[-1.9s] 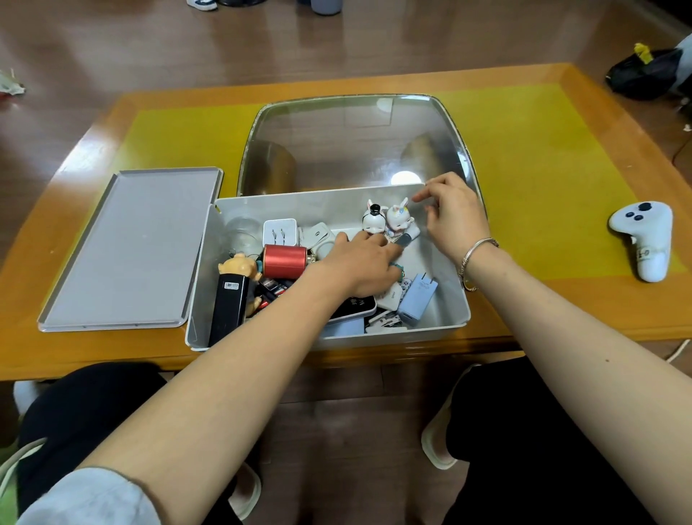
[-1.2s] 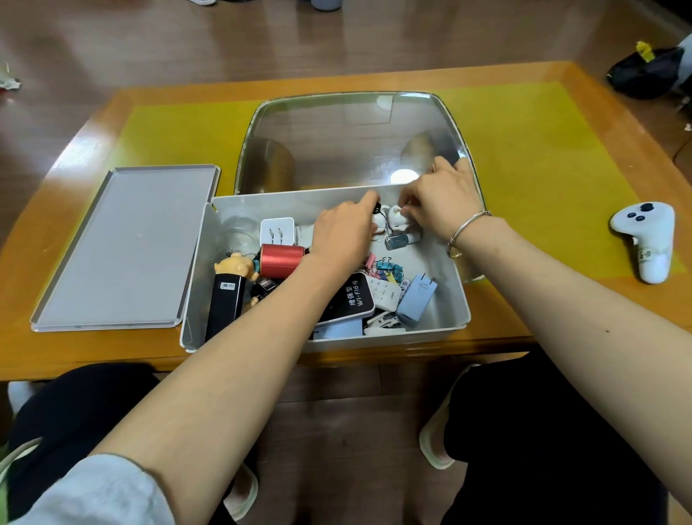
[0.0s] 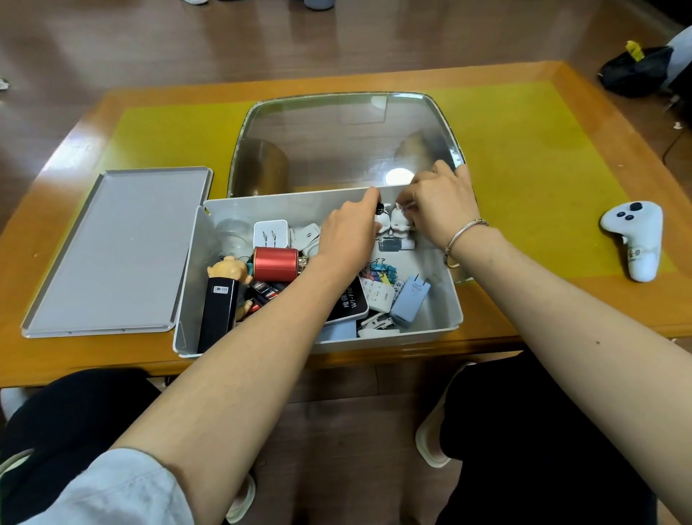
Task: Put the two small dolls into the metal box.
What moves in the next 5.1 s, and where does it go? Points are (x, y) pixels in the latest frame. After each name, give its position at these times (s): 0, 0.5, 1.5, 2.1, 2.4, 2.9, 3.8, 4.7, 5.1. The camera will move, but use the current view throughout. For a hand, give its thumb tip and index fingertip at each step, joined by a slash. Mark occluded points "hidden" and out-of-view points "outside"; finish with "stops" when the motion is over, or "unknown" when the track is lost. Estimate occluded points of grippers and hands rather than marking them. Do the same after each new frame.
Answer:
left hand: (369, 218)/(368, 206) (375, 217)/(376, 197) (378, 221)/(373, 198) (358, 224)/(367, 203) (381, 220)/(371, 203) (376, 220)/(368, 202) (412, 262)/(400, 256) (411, 269)/(405, 258) (380, 248)/(381, 229)
right hand: (407, 199)/(399, 200) (404, 211)/(401, 202) (417, 206)/(401, 206) (409, 206)/(399, 197) (410, 199)/(404, 197) (411, 197)/(399, 197) (405, 207)/(400, 198) (403, 205)/(401, 196) (385, 206)/(388, 191)

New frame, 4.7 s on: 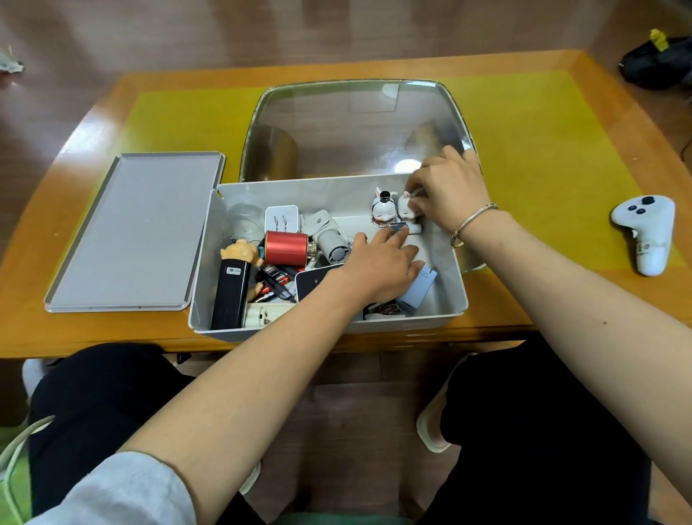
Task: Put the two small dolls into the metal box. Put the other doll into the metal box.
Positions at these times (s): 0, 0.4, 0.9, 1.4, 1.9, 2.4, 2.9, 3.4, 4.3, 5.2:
orange doll in blue outfit: (240, 252) (240, 252) (240, 252) (240, 252) (234, 252) (250, 239) (381, 219) (387, 213) (393, 207) (395, 204)
black Wi-Fi remote with white rim: (310, 281) (310, 281) (310, 281) (310, 281) (310, 281) (310, 281) (310, 281) (310, 281) (310, 281) (339, 312)
white and grey cylindrical gadget: (328, 237) (328, 237) (328, 237) (328, 237) (328, 237) (328, 237) (328, 237) (338, 245) hidden (238, 288)
left hand: (418, 256)/(412, 246) (388, 235)/(389, 216) (343, 219)/(343, 202) (229, 248)/(217, 215) (205, 259)/(199, 239) (196, 251)/(200, 251) (266, 225)/(259, 194) (322, 243)/(348, 221) (360, 258)/(346, 219) (405, 276)/(384, 247)
right hand: (412, 193)/(411, 184) (395, 193)/(398, 178) (388, 197)/(391, 184) (317, 251)/(315, 230) (258, 270)/(226, 239) (266, 254)/(254, 221) (372, 240)/(404, 208) (376, 230)/(409, 203) (385, 218)/(419, 196) (389, 217)/(423, 194)

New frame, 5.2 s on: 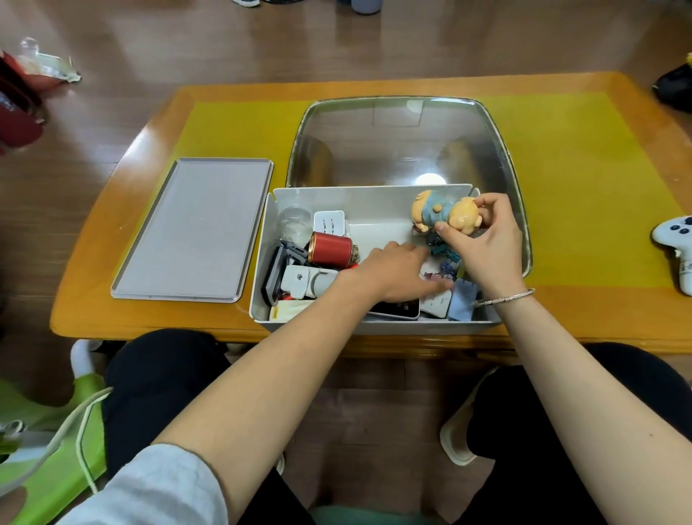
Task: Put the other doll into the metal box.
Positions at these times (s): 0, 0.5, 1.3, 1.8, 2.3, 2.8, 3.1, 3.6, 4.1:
orange doll in blue outfit: (446, 212) (438, 215) (399, 227) (392, 238) (381, 236) (390, 229) stops
left hand: (449, 281)/(425, 254) (352, 247)/(356, 236) (393, 248)/(391, 222) (380, 243)/(375, 226) (423, 267)/(385, 246) (421, 263)/(399, 239) (417, 264)/(396, 238) stops
right hand: (436, 224)/(470, 204) (429, 228)/(458, 203) (389, 243)/(404, 216) (423, 247)/(428, 235) (425, 252)/(430, 233) (434, 260)/(430, 240) (437, 255)/(435, 235) (425, 213)/(431, 198) (439, 208)/(450, 198)

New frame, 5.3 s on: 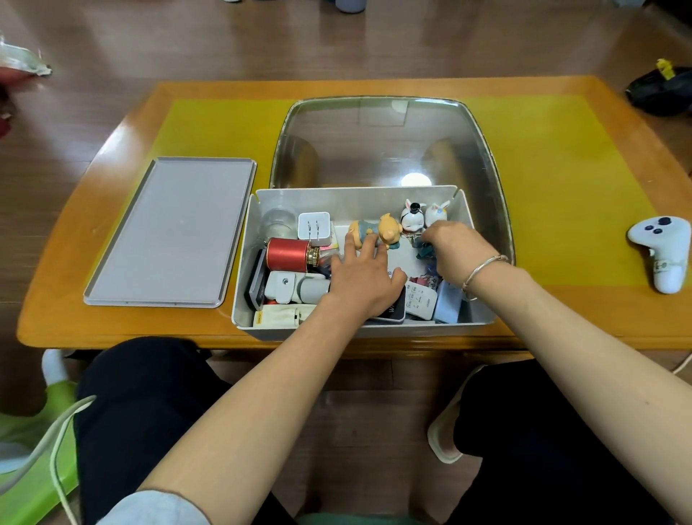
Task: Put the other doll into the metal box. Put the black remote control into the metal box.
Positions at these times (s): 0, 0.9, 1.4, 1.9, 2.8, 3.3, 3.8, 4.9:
black Wi-Fi remote with white rim: (394, 311) (394, 311) (394, 311) (394, 311) (394, 311) (369, 306) (249, 234) (223, 231)
white remote control: (419, 301) (419, 301) (419, 301) (419, 301) (419, 301) (416, 300) (382, 284) (313, 310)
bunch of colorful binder clips: (426, 252) (426, 260) (401, 248) (321, 262) stops
left hand: (397, 265)/(381, 238) (390, 261)/(386, 244) (350, 238)/(358, 222) (297, 247)/(290, 227) (271, 253)/(256, 220) (366, 311)/(372, 272) (293, 248)/(251, 217) (280, 237)/(237, 219)
right hand: (438, 255)/(423, 240) (437, 263)/(426, 253) (405, 246)/(399, 236) (428, 268)/(429, 257) (364, 243)/(365, 208) (421, 320)/(408, 280) (386, 309)/(402, 279) (415, 312)/(423, 277)

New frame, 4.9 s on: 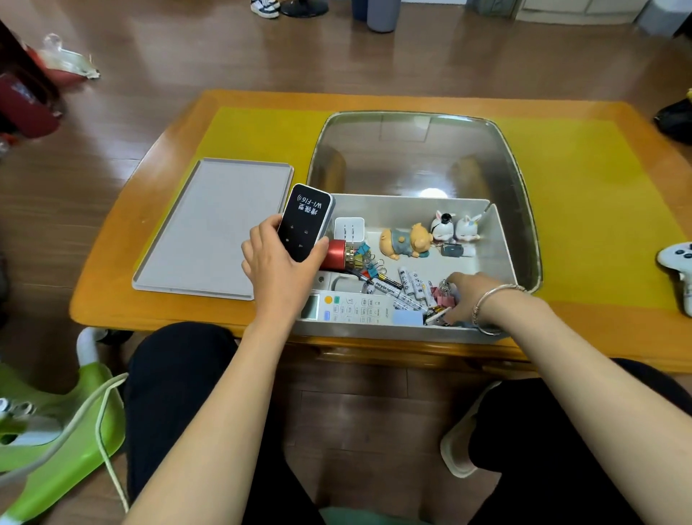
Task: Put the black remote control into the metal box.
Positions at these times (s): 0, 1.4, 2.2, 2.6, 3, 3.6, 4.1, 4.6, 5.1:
black Wi-Fi remote with white rim: (305, 221) (292, 222) (282, 223) (281, 224) (278, 223) (283, 223) (287, 223) stops
small blue patterned packet: hidden hidden hidden (434, 321) (434, 321) (431, 319) (408, 279) (413, 290) (413, 290)
bunch of white batteries: (413, 286) (413, 286) (408, 284) (405, 283) (346, 221) stops
left hand: (323, 236)/(283, 218) (311, 235)/(274, 220) (307, 235)/(268, 225) stops
right hand: (442, 319)/(450, 285) (424, 322)/(418, 269) (402, 304)/(406, 272) (401, 290)/(400, 279) (346, 230)/(341, 209) (437, 328)/(437, 314) (413, 292)/(403, 264) (458, 289)/(461, 276) (449, 292)/(450, 279)

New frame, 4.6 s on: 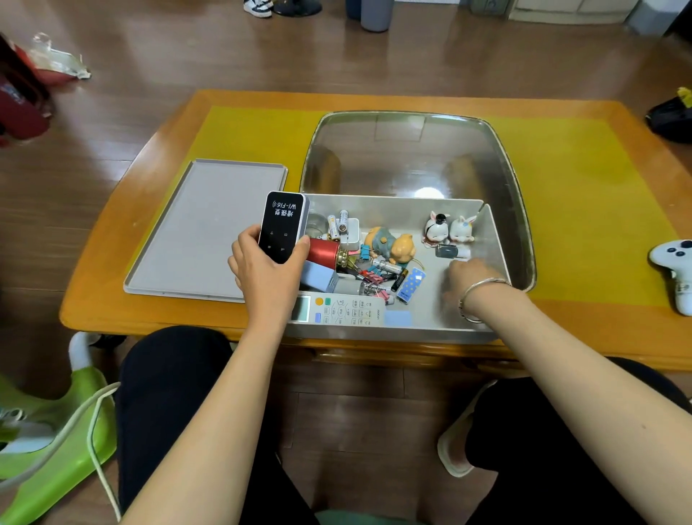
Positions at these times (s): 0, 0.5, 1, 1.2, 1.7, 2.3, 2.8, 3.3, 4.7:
orange doll in blue outfit: (389, 245) (389, 245) (387, 242) (386, 239) (393, 241) (406, 237) (412, 239) stops
black Wi-Fi remote with white rim: (282, 225) (284, 225) (284, 226) (284, 226) (284, 226) (285, 225) (289, 225) (375, 240) (458, 262)
left hand: (304, 236)/(265, 228) (304, 236)/(265, 227) (304, 236)/(264, 227) (304, 237)/(266, 227) (306, 237)/(266, 226) (305, 237)/(265, 227) (309, 239)/(269, 225) (376, 265)/(357, 215) (420, 299)/(413, 274)
right hand: (453, 289)/(456, 276) (444, 292)/(445, 279) (394, 257)/(396, 233) (398, 247)/(395, 233) (411, 248)/(414, 233) (369, 265)/(379, 255) (411, 262)/(435, 275) (433, 255)/(444, 234) (467, 284)/(474, 244)

